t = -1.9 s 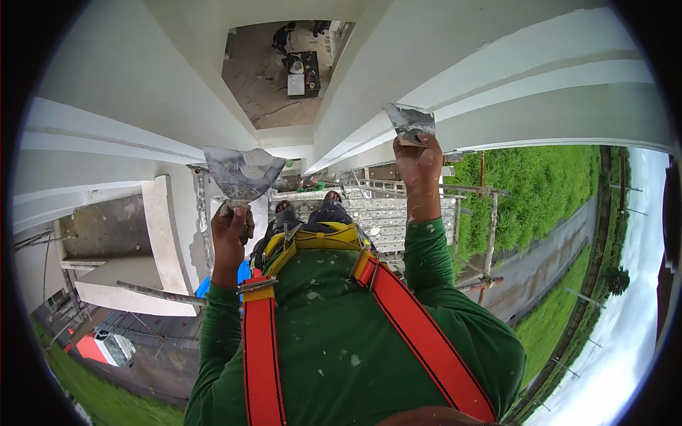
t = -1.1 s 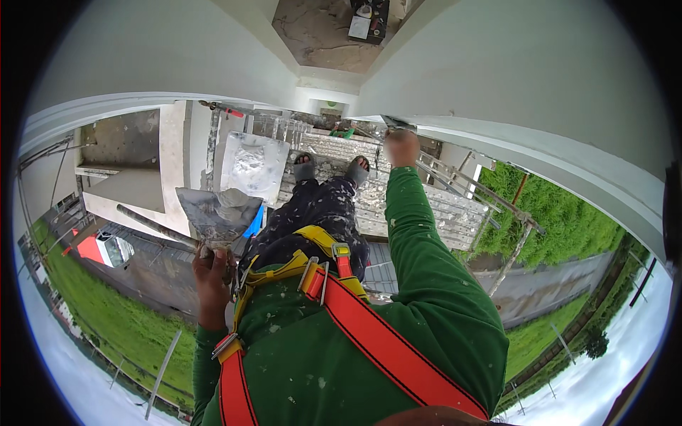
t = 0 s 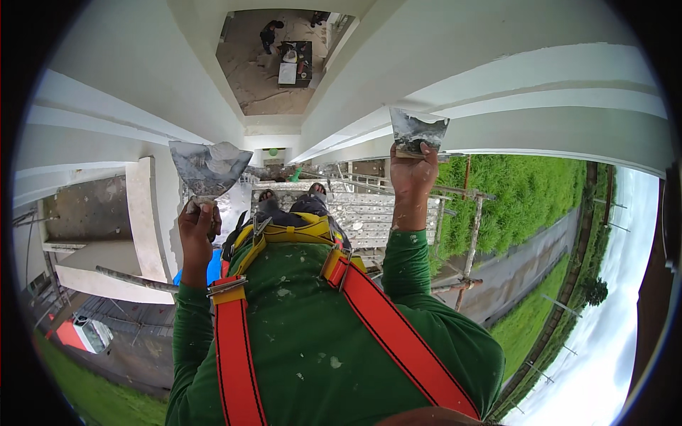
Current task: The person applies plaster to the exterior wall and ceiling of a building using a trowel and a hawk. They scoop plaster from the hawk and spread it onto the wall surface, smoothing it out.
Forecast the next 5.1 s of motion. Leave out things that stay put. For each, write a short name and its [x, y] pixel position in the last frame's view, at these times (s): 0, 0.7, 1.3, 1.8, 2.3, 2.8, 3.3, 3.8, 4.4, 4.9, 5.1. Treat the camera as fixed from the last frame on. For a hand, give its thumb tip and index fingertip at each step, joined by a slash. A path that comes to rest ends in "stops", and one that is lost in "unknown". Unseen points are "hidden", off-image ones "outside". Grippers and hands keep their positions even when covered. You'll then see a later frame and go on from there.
wide metal putty knife with handle: [209, 171] [205, 207] [224, 170] [283, 119] [312, 167] [321, 170] [303, 193] [278, 192] [426, 135] [407, 134] [399, 158]
rectangular scraper with wooden grip: [418, 132] [339, 142] [379, 124] [443, 122] [352, 199] [428, 180] [339, 211] [387, 179] [506, 155] [462, 195] [471, 193]
left hand: [207, 203]/[212, 209] [209, 236]/[208, 239] [220, 202]/[222, 210] [263, 156]/[264, 167] [283, 185]/[279, 173] [290, 209]/[291, 206] [266, 193]/[269, 184] [263, 209]/[256, 210] [398, 175]/[388, 177] [378, 152]/[378, 144] [360, 169]/[365, 162]
right hand: [422, 144]/[422, 135] [343, 143]/[343, 141] [386, 125]/[387, 125] [453, 139]/[459, 126] [379, 199]/[359, 178] [401, 202]/[415, 197] [351, 205]/[332, 188] [398, 189]/[392, 177] [492, 170]/[497, 167] [482, 199]/[467, 182] [490, 191]/[476, 172]

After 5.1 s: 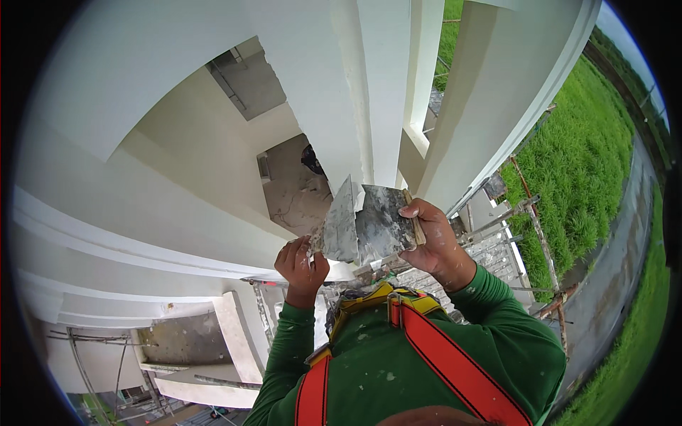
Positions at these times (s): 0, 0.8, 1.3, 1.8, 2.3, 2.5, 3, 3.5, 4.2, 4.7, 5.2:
wide metal putty knife with handle: [338, 227] [347, 225] [338, 214] [340, 220] [346, 225] [348, 226] [349, 225] [355, 232] [360, 233] [351, 231] [352, 229]
left hand: [312, 248]/[307, 243] [330, 247]/[330, 247] [330, 240]/[323, 237] [335, 246]/[327, 245] [338, 250]/[337, 251] [339, 251]/[336, 251] [347, 255]/[340, 251] [349, 259]/[343, 258] [353, 259]/[347, 260] [346, 258]/[341, 260] [344, 255]/[340, 256]

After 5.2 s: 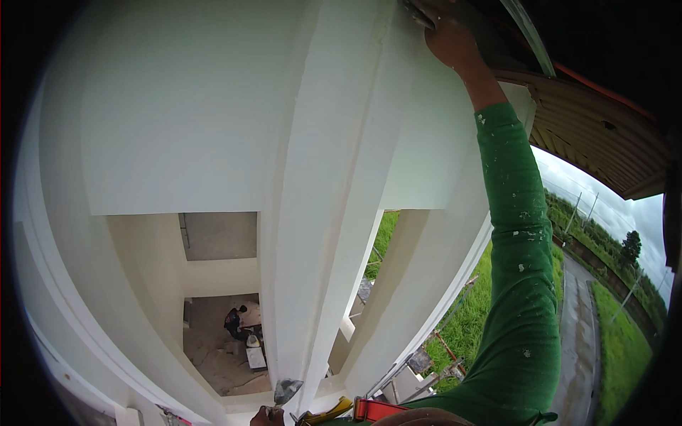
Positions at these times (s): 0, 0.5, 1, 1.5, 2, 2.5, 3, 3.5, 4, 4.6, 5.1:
wide metal putty knife with handle: [286, 392] [290, 391] [288, 394] [287, 394] [290, 391] [286, 391] [292, 388] [295, 391] [297, 395] [303, 394] [303, 394]
rectangular scraper with wooden grip: [419, 13] [438, 12] [445, 5] [410, 14] [422, 12] [434, 9] [434, 11] [400, 69] [405, 121] [415, 31] [412, 36]
left hand: [277, 412]/[273, 412] [282, 411]/[278, 412] [279, 414]/[275, 415] [280, 414]/[272, 413] [289, 414]/[278, 412] [279, 410]/[273, 411] [283, 408]/[276, 408] [284, 409]/[276, 405] [287, 413]/[278, 410] stops
right hand: [433, 23]/[424, 2] [450, 11]/outside [462, 14]/outside [424, 18]/outside outside [437, 9]/outside [443, 16]/[448, 8] [420, 88]/[400, 51] [429, 134]/[405, 106] [446, 27]/[421, 17] [435, 36]/[415, 23]

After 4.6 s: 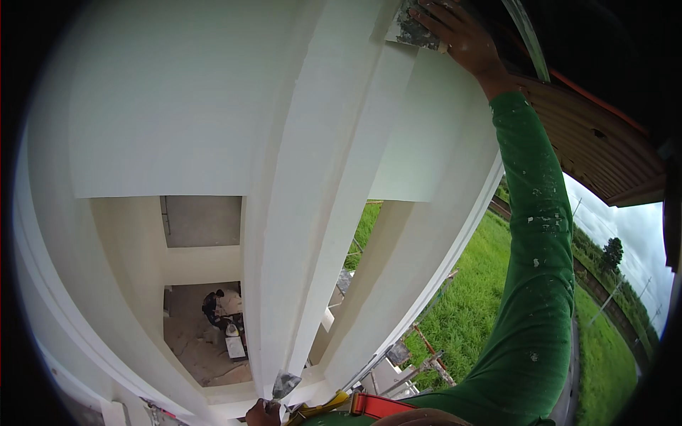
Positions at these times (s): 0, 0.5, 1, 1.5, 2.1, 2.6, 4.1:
wide metal putty knife with handle: [285, 386] [285, 385] [279, 387] [279, 386] [271, 379] [266, 387] [273, 391]
rectangular scraper with wooden grip: [416, 26] [412, 30] [415, 53] [426, 56] [400, 85] [375, 114] [380, 104]
left hand: [274, 405]/[267, 402] [275, 404]/[265, 401] [272, 405]/[263, 406] [274, 406]/[262, 404] [263, 397]/[255, 397] [262, 405]/[252, 405] [269, 416]/[256, 411]
right hand: [448, 25]/[424, 12] [435, 32]/[417, 18] [437, 58]/[407, 42] [448, 62]/[422, 46] [449, 37]/[436, 21] [403, 135]/[389, 106] [402, 114]/[394, 95]

